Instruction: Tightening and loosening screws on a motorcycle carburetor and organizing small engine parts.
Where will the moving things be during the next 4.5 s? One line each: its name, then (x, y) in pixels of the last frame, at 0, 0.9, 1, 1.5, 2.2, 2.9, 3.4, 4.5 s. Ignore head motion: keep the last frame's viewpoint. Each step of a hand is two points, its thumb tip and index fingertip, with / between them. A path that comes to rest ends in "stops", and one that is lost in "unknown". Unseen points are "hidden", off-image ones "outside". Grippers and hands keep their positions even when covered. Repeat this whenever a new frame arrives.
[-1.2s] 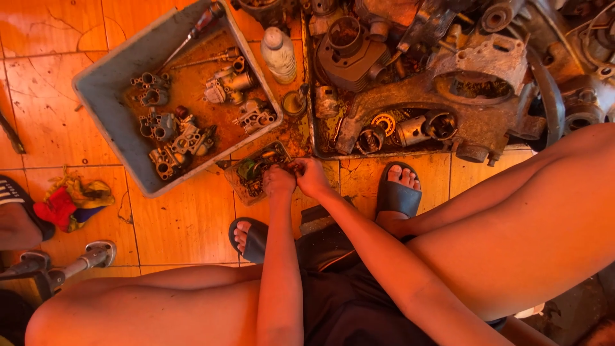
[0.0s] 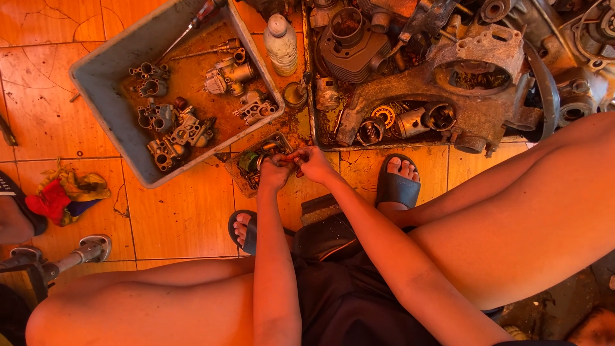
small metal screw: (292, 160) (287, 159) (287, 160) (287, 157) (233, 86) (233, 83) (232, 81) (221, 72)
left hand: (294, 165)/(295, 162) (284, 158)/(287, 158) (283, 159)/(285, 159) (243, 129)/(240, 124) (224, 95)/(212, 56) (230, 96)/(217, 63) (234, 99)/(218, 69) (225, 99)/(218, 65)
right hand: (295, 158)/(290, 158) (289, 162)/(288, 157) (288, 163)/(287, 158) (285, 159)/(285, 157) (235, 87)/(230, 85) (234, 82)/(232, 81) (233, 80)/(231, 82) (222, 71)/(220, 73)

